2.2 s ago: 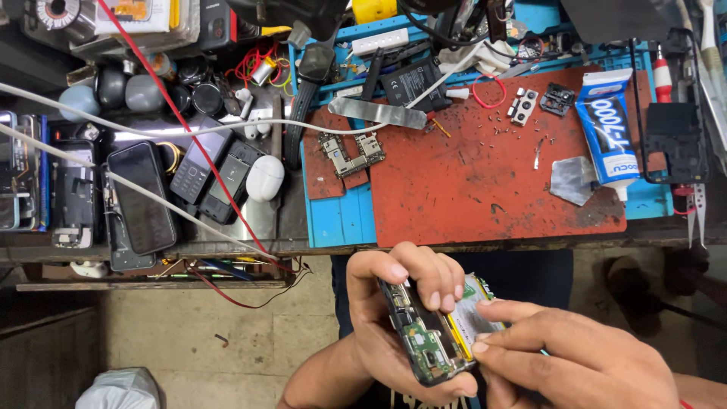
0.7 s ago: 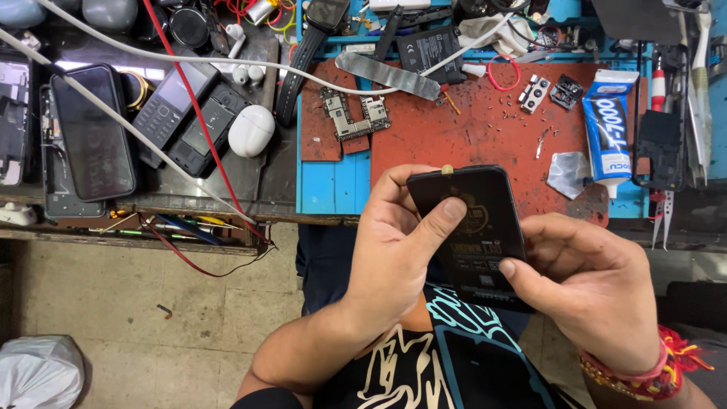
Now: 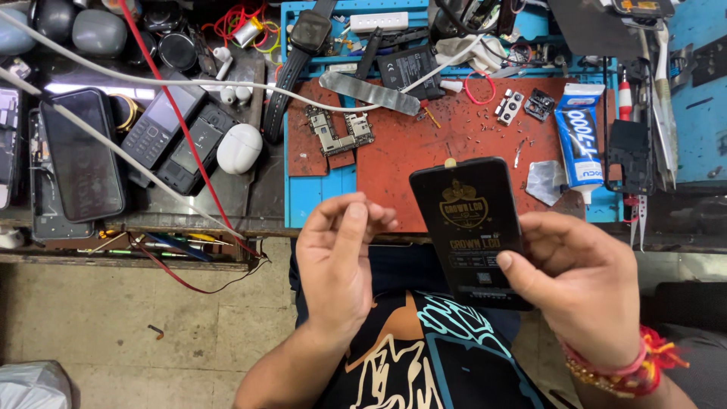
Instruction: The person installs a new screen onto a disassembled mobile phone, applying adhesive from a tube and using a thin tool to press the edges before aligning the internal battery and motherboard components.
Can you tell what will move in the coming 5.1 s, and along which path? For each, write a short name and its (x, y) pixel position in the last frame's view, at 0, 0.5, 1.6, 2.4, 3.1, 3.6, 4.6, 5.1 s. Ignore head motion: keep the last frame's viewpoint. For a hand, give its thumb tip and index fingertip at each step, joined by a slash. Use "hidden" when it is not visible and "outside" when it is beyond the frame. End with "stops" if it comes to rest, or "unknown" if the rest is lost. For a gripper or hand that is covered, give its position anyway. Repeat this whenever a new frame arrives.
black smartphone with exposed battery and motherboard: (471, 233) (427, 261) (461, 251) (419, 283) (425, 292) (427, 291) (435, 296) (442, 299)
left hand: (358, 212)/(365, 197) (389, 278)/(432, 198) (460, 264)/(451, 208) (407, 241)/(447, 212) (409, 239)/(472, 221) (413, 239)/(474, 222) (424, 245)/(483, 228) (429, 250)/(489, 239)
right hand: (506, 259)/(512, 223) (421, 307)/(432, 287) (470, 299)/(474, 251) (449, 318)/(453, 275) (460, 282)/(464, 257) (462, 282)/(463, 258) (460, 290)/(464, 270) (468, 298)/(474, 277)

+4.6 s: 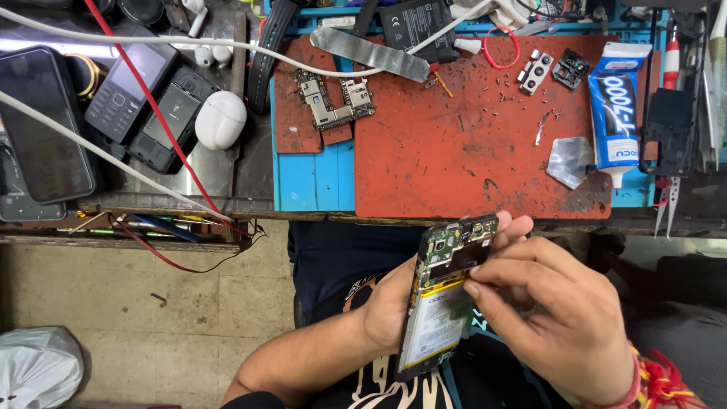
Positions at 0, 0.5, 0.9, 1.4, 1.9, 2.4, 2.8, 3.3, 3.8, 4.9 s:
black smartphone with exposed battery and motherboard: (444, 295) (452, 297) (454, 299) (448, 296) (450, 294) (449, 294) (448, 293) (450, 300) (447, 299) (458, 306)
left hand: (435, 241)/(502, 220) (440, 246)/(507, 232) (445, 247)/(505, 231) (428, 236)/(488, 201) (433, 237)/(494, 200) (412, 243)/(486, 194) (404, 248)/(477, 192) (415, 269)/(478, 198) (414, 267)/(473, 200) (433, 284)/(484, 216)
right hand: (472, 289)/(479, 268) (480, 296)/(488, 274) (480, 295)/(489, 277) (460, 298)/(466, 273) (460, 298)/(465, 276) (458, 301)/(472, 278) (449, 306)/(457, 276) (448, 318)/(459, 291) (445, 313)/(457, 290) (463, 312)/(478, 293)

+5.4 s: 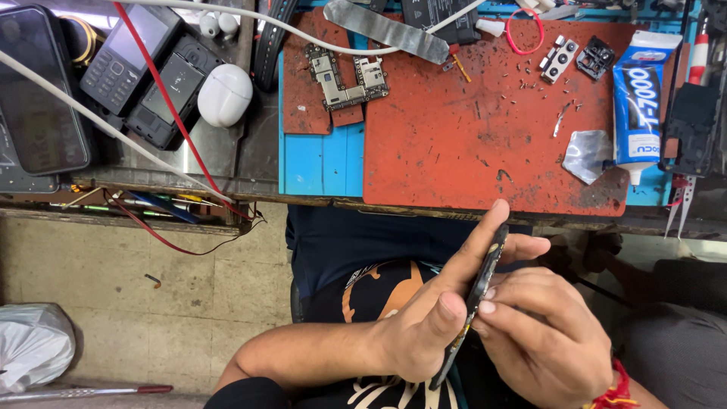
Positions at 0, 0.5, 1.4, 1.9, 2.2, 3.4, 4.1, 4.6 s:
black smartphone with exposed battery and motherboard: (471, 306) (468, 306) (462, 305) (452, 305) (457, 305) (457, 302) (460, 305) (457, 282)
left hand: (443, 300)/(496, 212) (440, 302)/(482, 209) (427, 303)/(484, 214) (403, 283)/(476, 201) (415, 296)/(478, 208) (412, 288)/(478, 207) (419, 289)/(486, 210) (422, 280)/(451, 181)
right hand: (473, 316)/(488, 300) (469, 322)/(476, 310) (452, 322)/(466, 304) (457, 306)/(477, 281) (459, 305)/(476, 281) (462, 299)/(480, 271) (463, 298)/(488, 273) (434, 347)/(470, 277)

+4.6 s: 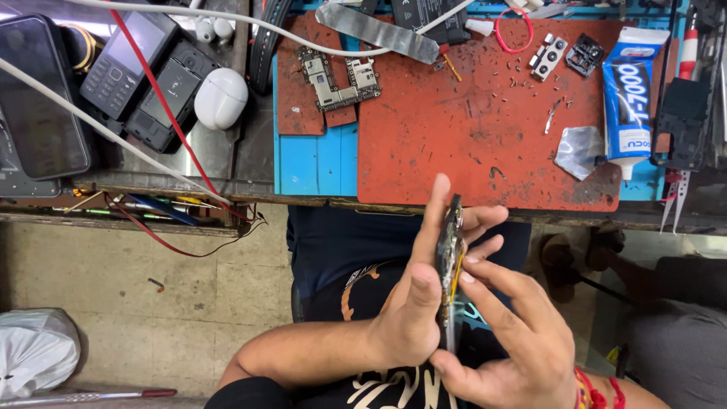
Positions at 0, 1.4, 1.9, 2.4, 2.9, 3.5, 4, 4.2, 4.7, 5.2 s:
black smartphone with exposed battery and motherboard: (450, 278) (463, 288) (462, 290) (460, 290) (461, 290) (459, 289) stops
left hand: (413, 276)/(443, 179) (477, 283)/(482, 259) (475, 285)/(481, 259) (473, 285)/(480, 259) (477, 287)/(482, 263) (478, 283)/(482, 261) (477, 283)/(479, 262) stops
right hand: (429, 344)/(464, 273) (509, 311)/(497, 299) (507, 313)/(495, 301) (505, 312)/(495, 301) (509, 312)/(495, 301) (506, 311)/(493, 300) stops

